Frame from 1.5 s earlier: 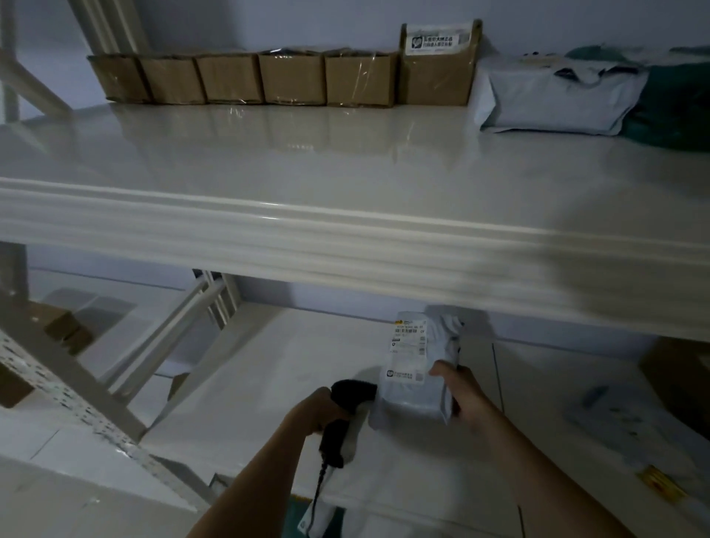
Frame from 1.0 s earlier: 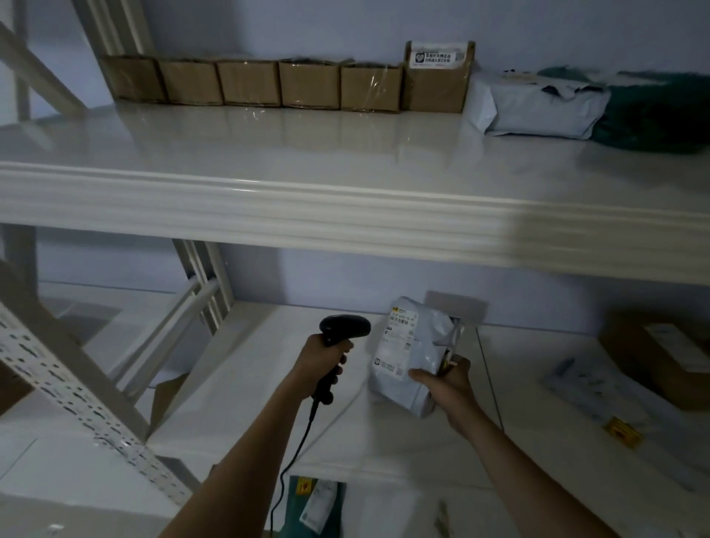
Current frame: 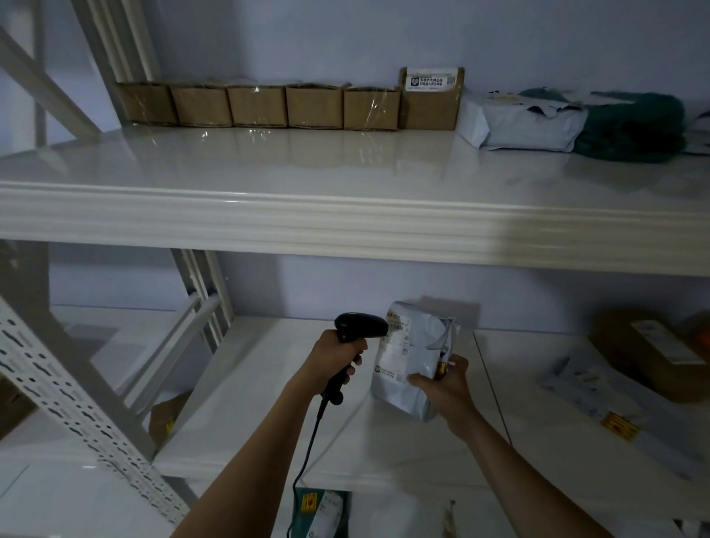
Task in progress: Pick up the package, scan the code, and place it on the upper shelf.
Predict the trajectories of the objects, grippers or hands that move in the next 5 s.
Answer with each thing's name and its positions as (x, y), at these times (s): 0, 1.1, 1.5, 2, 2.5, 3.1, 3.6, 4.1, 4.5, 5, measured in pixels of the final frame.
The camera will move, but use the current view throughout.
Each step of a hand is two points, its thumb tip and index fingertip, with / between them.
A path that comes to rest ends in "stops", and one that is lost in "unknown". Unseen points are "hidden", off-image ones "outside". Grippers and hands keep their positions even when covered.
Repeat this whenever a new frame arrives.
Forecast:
black barcode scanner: (349, 345) (347, 342) (346, 345) (344, 345) (327, 376) (326, 387) stops
bulky gray mailer package: (414, 359) (412, 356) (413, 358) (413, 358) (423, 355) (415, 368) (437, 359) (604, 427) outside hidden
left hand: (363, 347)/(363, 353) (360, 345)/(360, 350) (359, 347)/(359, 352) (357, 345)/(356, 351) (337, 383)/(333, 386) (332, 384)/(315, 390) (399, 346)/(391, 334) (594, 426)/(581, 392) outside unknown
right hand: (408, 379)/(439, 359) (409, 375)/(437, 355) (412, 375)/(437, 358) (411, 376)/(438, 358) (424, 367)/(429, 360) (431, 359)/(430, 362) (457, 353)/(446, 350) (658, 413)/(648, 376) outside unknown

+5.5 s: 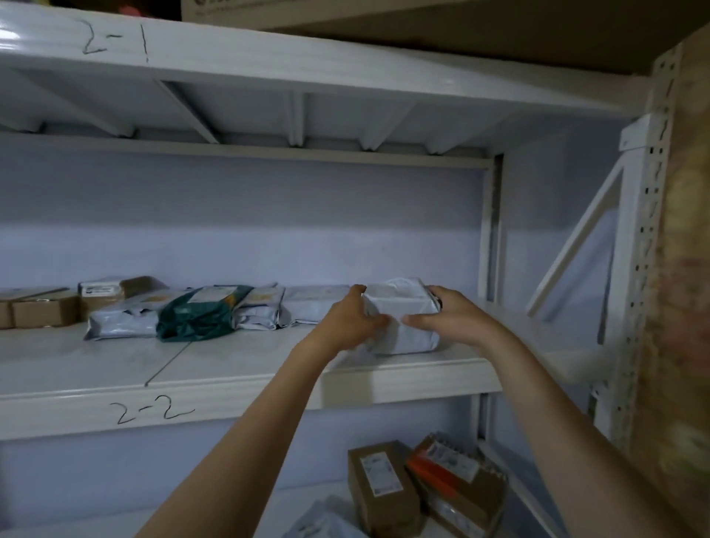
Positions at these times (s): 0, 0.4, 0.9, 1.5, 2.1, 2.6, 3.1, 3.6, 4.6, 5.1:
bulky gray mailer package: (399, 317) (414, 306) (378, 296) (375, 291) (381, 295) stops
gray mailer package with yellow side sticker: (324, 524) (324, 524) (324, 524) (324, 524) (324, 524) (324, 524) (324, 524) outside outside outside
left hand: (388, 312)/(374, 292) (403, 303)/(389, 289) (362, 296)/(349, 290) (366, 289)/(340, 290) (340, 311)/(350, 305) (335, 472)/(355, 473) (285, 534)/(289, 537) outside (275, 520)/(272, 523) (190, 528)/outside
right hand: (402, 319)/(406, 295) (423, 308)/(422, 287) (386, 295)/(383, 278) (381, 294)/(397, 269) (379, 329)/(379, 314) (395, 455)/(387, 452) (350, 516)/(349, 520) (332, 520)/(333, 519) (298, 516)/(300, 521) (215, 531)/(215, 536)

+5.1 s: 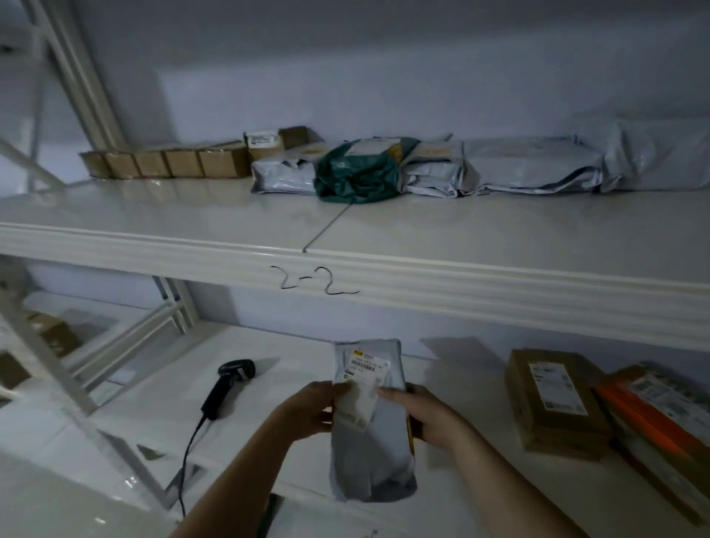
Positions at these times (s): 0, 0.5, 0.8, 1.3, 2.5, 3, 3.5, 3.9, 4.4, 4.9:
black barcode scanner: (226, 384) (226, 384) (226, 384) (223, 382) (221, 345) (220, 342) (220, 343) (223, 343) (227, 377) (231, 376)
gray mailer package with yellow side sticker: (372, 418) (258, 430) (254, 404) (277, 376) (275, 382) (271, 384) (274, 386) (278, 385) (291, 386) (302, 378)
left hand: (352, 383)/(354, 395) (231, 400)/(240, 405) (218, 387)/(224, 392) (219, 381)/(207, 381) (225, 346)/(223, 351) (227, 343)/(223, 353) (229, 343)/(225, 353) (232, 345)/(231, 351) (235, 382)/(230, 389) (238, 383)/(225, 390)
right hand: (373, 393)/(373, 394) (256, 401)/(271, 398) (250, 378)/(267, 378) (282, 351)/(288, 358) (275, 366)/(295, 363) (271, 365)/(291, 364) (275, 368)/(294, 368) (279, 367)/(297, 367) (296, 368)/(309, 373) (312, 353)/(313, 359)

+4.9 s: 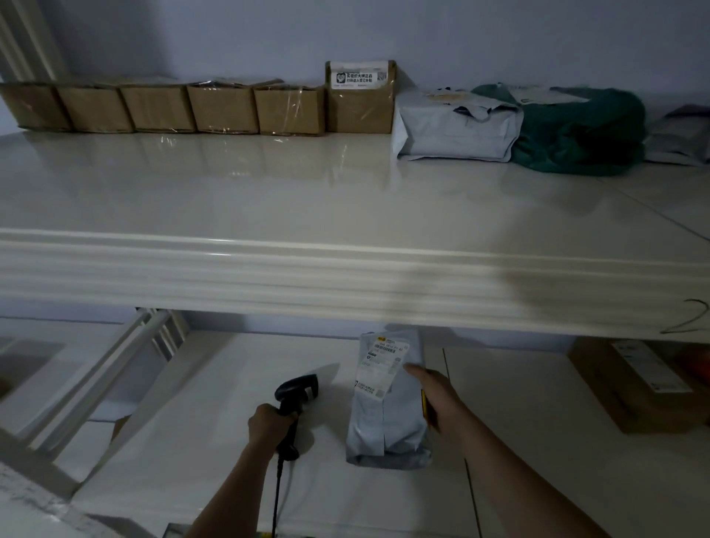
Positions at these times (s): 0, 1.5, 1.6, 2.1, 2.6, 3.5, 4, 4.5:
gray mailer package with yellow side sticker: (389, 397) outside outside hidden hidden outside outside outside
left hand: (295, 414)/(283, 427) outside outside unknown
right hand: (404, 366)/(397, 372) outside outside unknown

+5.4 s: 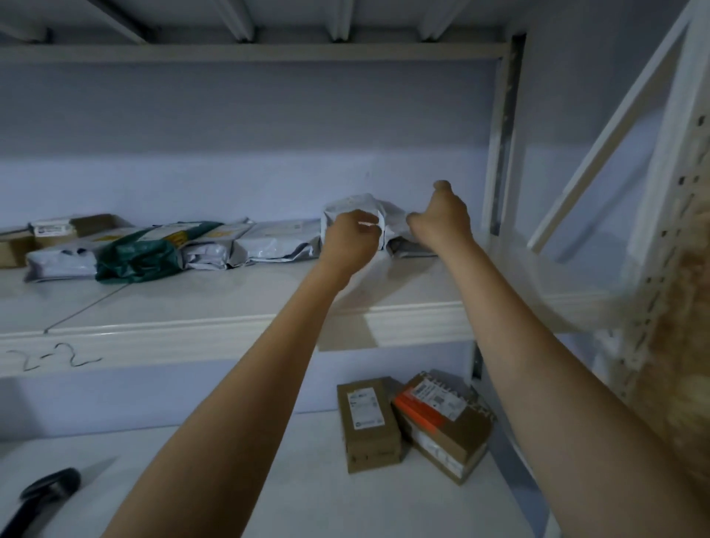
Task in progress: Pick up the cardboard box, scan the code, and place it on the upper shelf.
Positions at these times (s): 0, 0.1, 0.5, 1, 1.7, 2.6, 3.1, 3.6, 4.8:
cardboard box with orange stripe: (444, 423) (444, 423) (444, 423) (444, 423) (436, 423) (450, 463) (423, 446) (310, 459) (108, 482)
left hand: (370, 230)/(377, 225) (369, 239)/(384, 230) (322, 375)/(341, 377) (339, 445)/(348, 439) (416, 428)/(417, 425) (427, 419)/(412, 431) (392, 409)/(386, 403) (260, 440)/(265, 428) (12, 488)/(21, 488)
right hand: (416, 217)/(438, 190) (415, 212)/(431, 187) (376, 365)/(366, 363) (404, 437)/(402, 429) (434, 404)/(457, 385) (460, 418)/(459, 435) (431, 422)/(436, 418) (305, 442)/(306, 438) (92, 449)/(115, 432)

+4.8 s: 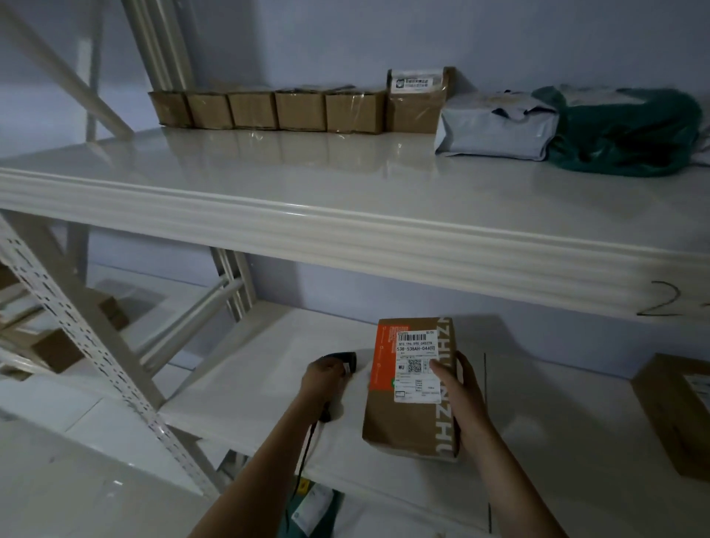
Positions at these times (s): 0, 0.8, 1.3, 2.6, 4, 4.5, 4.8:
black barcode scanner: (334, 377) (348, 386) (367, 343) (346, 371) (339, 388) stops
cardboard box with orange stripe: (412, 386) (414, 405) (411, 381) (420, 380) (565, 474) outside hidden
left hand: (343, 366)/(347, 368) (344, 401)/(346, 400) (371, 344)/(367, 352) (348, 377)/(342, 373) (504, 411)/(538, 434) outside unknown
right hand: (429, 361)/(443, 348) (430, 391)/(441, 381) (413, 368)/(475, 345) (424, 370)/(477, 348) (641, 455)/(591, 445) outside unknown

